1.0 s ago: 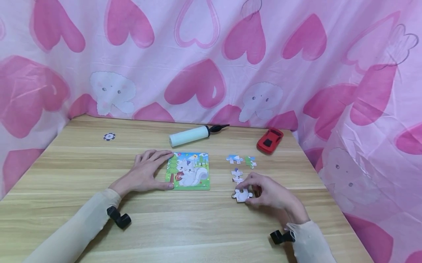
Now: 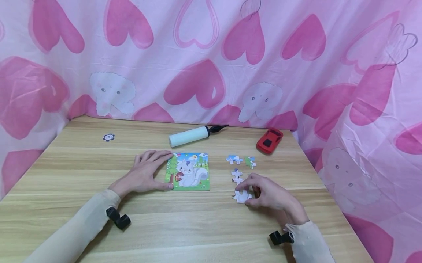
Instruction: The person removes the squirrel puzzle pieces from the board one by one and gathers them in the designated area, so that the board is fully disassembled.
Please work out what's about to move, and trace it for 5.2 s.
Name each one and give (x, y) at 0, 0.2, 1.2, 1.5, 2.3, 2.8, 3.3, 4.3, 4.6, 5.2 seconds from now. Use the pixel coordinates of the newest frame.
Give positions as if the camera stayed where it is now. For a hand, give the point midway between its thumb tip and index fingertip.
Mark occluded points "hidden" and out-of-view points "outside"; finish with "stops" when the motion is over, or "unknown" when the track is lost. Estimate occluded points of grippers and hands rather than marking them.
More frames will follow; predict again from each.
right hand: (242, 198) (241, 196) (219, 151) (208, 148) (197, 154) (195, 161) (195, 165) (195, 166) (197, 162) (201, 159)

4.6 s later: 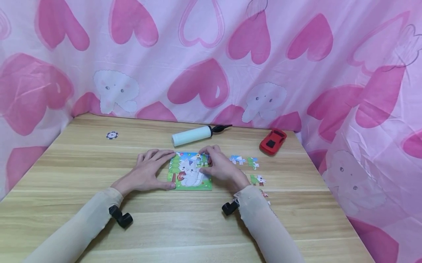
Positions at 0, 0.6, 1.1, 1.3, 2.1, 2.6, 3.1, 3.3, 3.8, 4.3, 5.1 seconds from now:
blue sky and green tree puzzle piece: (204, 159) (205, 158) (206, 155) (208, 153) (225, 149) (222, 155) (221, 159) stops
right hand: (199, 162) (203, 159) (205, 155) (208, 153) (225, 150) (222, 155) (221, 160) (221, 160) (221, 160) (218, 151) (205, 156)

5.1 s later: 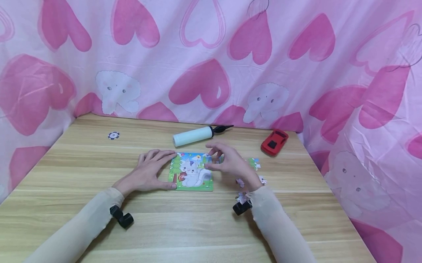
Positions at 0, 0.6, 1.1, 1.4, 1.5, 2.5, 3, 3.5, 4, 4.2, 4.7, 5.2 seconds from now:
white and green tail-top puzzle piece: (205, 172) (205, 172) (205, 172) (205, 171) (205, 171) (204, 168) (206, 166) (222, 160) (223, 169) (223, 173) stops
right hand: (206, 157) (202, 167) (202, 170) (201, 172) (202, 172) (202, 169) (205, 166) (223, 161) (225, 171) (223, 174) stops

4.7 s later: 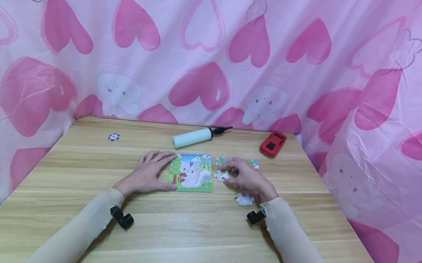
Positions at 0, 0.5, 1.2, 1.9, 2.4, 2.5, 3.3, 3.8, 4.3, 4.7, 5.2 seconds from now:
green grass and tail corner puzzle piece: (206, 184) (206, 184) (206, 184) (206, 184) (206, 182) (206, 182) (206, 181) (205, 180) (206, 176) (209, 169) (220, 166)
right hand: (221, 177) (221, 177) (212, 165) (203, 175) (202, 181) (202, 182) (202, 183) (202, 182) (203, 177) (209, 170) (220, 167)

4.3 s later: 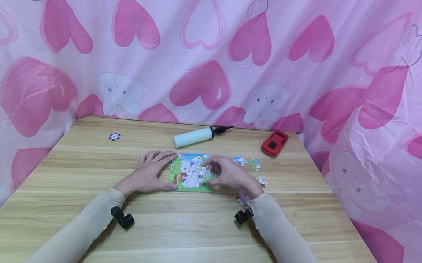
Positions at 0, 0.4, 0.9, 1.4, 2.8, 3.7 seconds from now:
green grass and tail corner puzzle piece: (206, 176) (210, 169) (221, 166) (224, 174) (225, 192) (225, 192)
right hand: (204, 177) (209, 170) (221, 167) (225, 174) (224, 194) (225, 193)

